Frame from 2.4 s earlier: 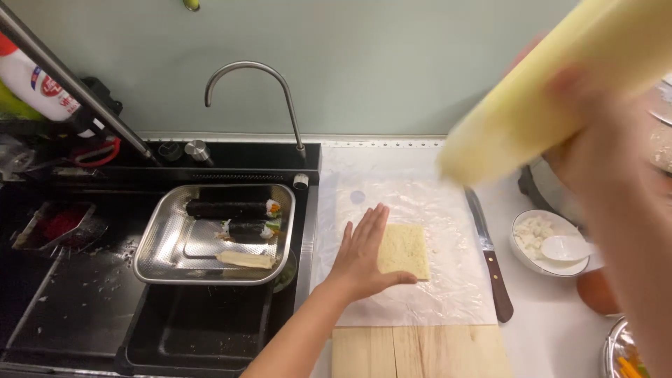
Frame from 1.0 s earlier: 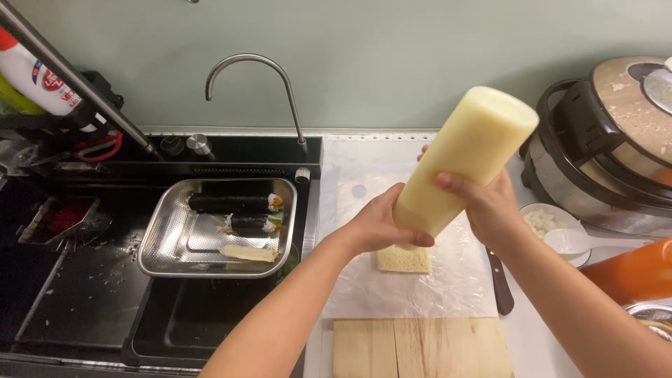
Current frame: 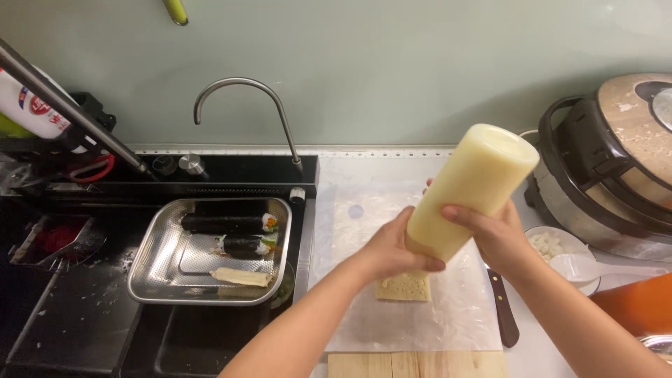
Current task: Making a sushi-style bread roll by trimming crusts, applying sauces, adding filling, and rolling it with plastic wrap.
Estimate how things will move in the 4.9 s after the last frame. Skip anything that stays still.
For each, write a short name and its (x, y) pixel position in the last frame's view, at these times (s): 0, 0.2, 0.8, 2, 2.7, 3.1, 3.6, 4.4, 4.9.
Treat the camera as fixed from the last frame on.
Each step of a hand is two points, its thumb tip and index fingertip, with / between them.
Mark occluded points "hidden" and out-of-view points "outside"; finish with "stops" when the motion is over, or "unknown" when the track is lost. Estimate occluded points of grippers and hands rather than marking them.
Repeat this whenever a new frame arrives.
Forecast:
pale yellow mayonnaise squeeze bottle: (469, 194) (478, 200) (493, 171) (533, 179) (518, 195) (544, 195) (513, 189) (529, 137) (523, 135)
orange chili sauce squeeze bottle: (638, 307) (638, 307) (638, 307) (638, 307) (638, 307) (638, 307) (638, 307) outside (497, 288)
left hand: (442, 268)/(432, 220) (452, 274)/(441, 226) (458, 243)/(450, 199) (385, 162)/(393, 154) (372, 258)/(379, 247) (415, 264)/(415, 253) (543, 202)/(500, 164) (549, 144)/(506, 106) (465, 258)/(532, 208)
right hand: (448, 209)/(447, 179) (458, 212)/(457, 183) (471, 181)/(470, 157) (547, 163)/(534, 152) (496, 199)/(511, 175) (610, 181)/(559, 175) (637, 309)/(604, 333) outside (529, 226)/(489, 257)

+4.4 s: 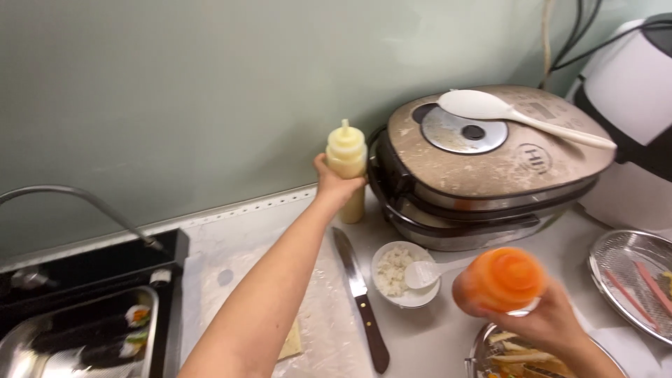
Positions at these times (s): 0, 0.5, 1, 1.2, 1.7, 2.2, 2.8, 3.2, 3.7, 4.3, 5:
orange chili sauce squeeze bottle: (497, 283) (345, 329) (256, 269) (250, 268) (246, 278) (260, 266) (280, 257) (289, 251) (321, 238) (251, 269) (290, 262)
left hand: (363, 176)/(324, 151) (273, 323)/(294, 268) (223, 367)/(225, 302) (217, 358)/(218, 293) (222, 349)/(224, 297) (236, 327)/(236, 285) (256, 316)/(258, 279) (267, 306)/(266, 271) (242, 249)/(249, 229) (225, 325)/(218, 325) (226, 329)/(219, 332)
right hand: (483, 312)/(491, 265) (313, 277)/(305, 310) (219, 337)/(224, 282) (208, 322)/(217, 276) (214, 319)/(223, 278) (232, 304)/(236, 270) (258, 294)/(260, 259) (269, 287)/(270, 254) (302, 255)/(314, 227) (229, 293)/(244, 260) (269, 285)/(279, 255)

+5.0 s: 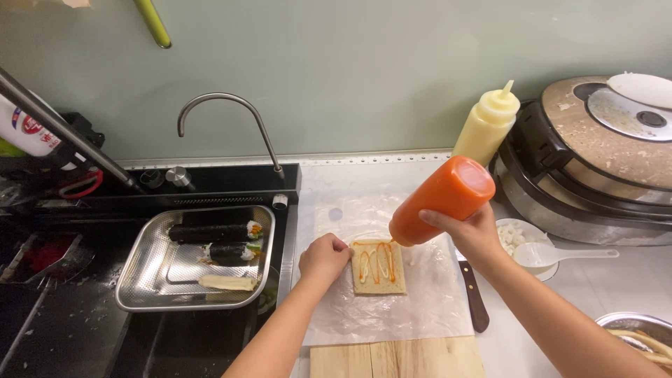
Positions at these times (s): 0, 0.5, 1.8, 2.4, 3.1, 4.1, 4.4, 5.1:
orange chili sauce squeeze bottle: (442, 202) (465, 204) (609, 262) (611, 282) stops
pink sausage strips: hidden hidden outside outside outside (368, 257) stops
left hand: (351, 252)/(343, 253) (348, 248)/(340, 245) outside outside outside (354, 261)/(354, 252) (354, 263)/(355, 254) (345, 264)/(351, 253)
right hand: (425, 215)/(435, 192) (464, 210)/(479, 188) outside outside outside (384, 259)/(381, 246) (386, 265)/(381, 251) (392, 258)/(386, 249)

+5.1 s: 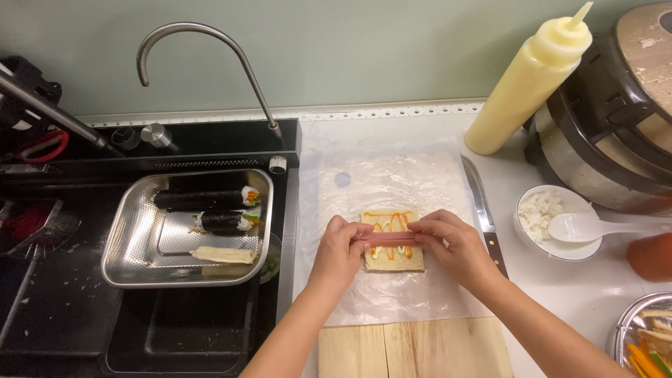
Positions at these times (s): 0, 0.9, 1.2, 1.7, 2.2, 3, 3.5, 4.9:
flattened crustless bread slice: (392, 243) (392, 243) (392, 243) (393, 243) (392, 239) (394, 240) (395, 237) (389, 229)
left hand: (364, 242)/(371, 229) (369, 241)/(372, 238) (370, 240)/(371, 239) (393, 279)/(378, 236) (386, 265)/(378, 241) (384, 276)/(381, 244) (387, 266)/(381, 244) (378, 249)/(385, 229)
right hand: (419, 237)/(412, 226) (418, 242)/(412, 226) (419, 243)/(413, 228) (409, 277)/(408, 218) (412, 262)/(410, 207) (410, 277)/(410, 215) (412, 262)/(418, 201) (402, 254)/(404, 235)

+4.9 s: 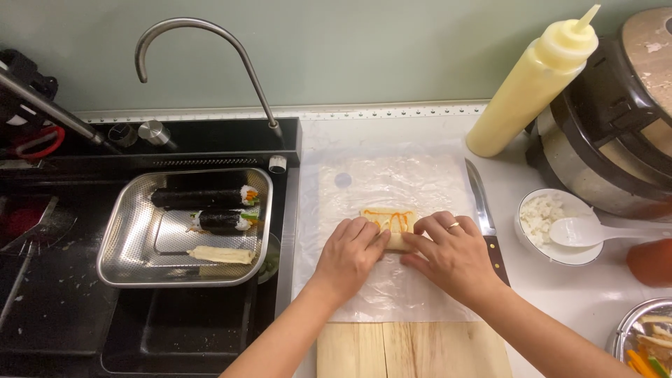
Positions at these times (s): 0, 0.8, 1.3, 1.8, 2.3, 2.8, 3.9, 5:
flattened crustless bread slice: (391, 231) (390, 229) (388, 226) (387, 223) (387, 221) (391, 223) (392, 217) (392, 214)
left hand: (380, 252)/(388, 232) (372, 243)/(380, 234) (373, 241)/(377, 228) (375, 233)/(376, 224) (377, 227)/(378, 219) (372, 227)/(381, 216) (376, 229)/(388, 207) (381, 213)/(382, 208)
right hand: (405, 258)/(406, 238) (409, 247)/(402, 229) (411, 238)/(405, 228) (412, 233)/(399, 223) (409, 228)/(405, 224) (414, 229)/(398, 215) (403, 235)/(397, 211) (405, 216)/(404, 209)

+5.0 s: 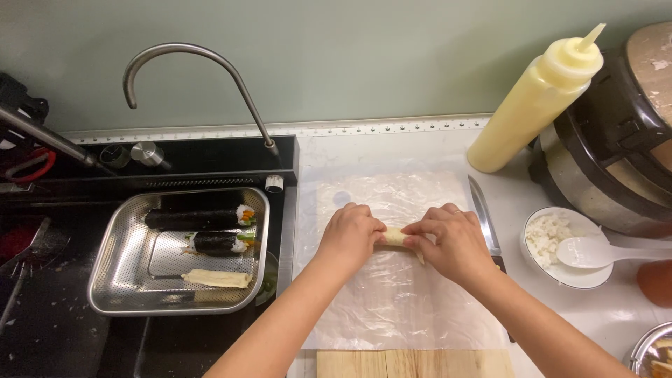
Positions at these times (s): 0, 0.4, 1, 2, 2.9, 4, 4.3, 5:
flattened crustless bread slice: (394, 237) (394, 238) (403, 236) (410, 238) (420, 238) (404, 249) hidden hidden
translucent plastic wrap sheet: (394, 256) (394, 256) (394, 256) (394, 256) (394, 256) (386, 223) (405, 203) (398, 197)
left hand: (382, 236)/(383, 231) (389, 255)/(391, 235) (393, 243)/(391, 238) (392, 242)/(406, 225) (406, 252)/(413, 221) (417, 337)/(425, 308) (395, 263)/(388, 221) (377, 221)/(389, 209)
right hand: (408, 241)/(406, 232) (400, 248)/(399, 233) (419, 271)/(408, 232) (416, 254)/(412, 232) (419, 259)/(439, 245) (431, 227)/(432, 225) (416, 246)/(403, 231) (417, 222)/(403, 207)

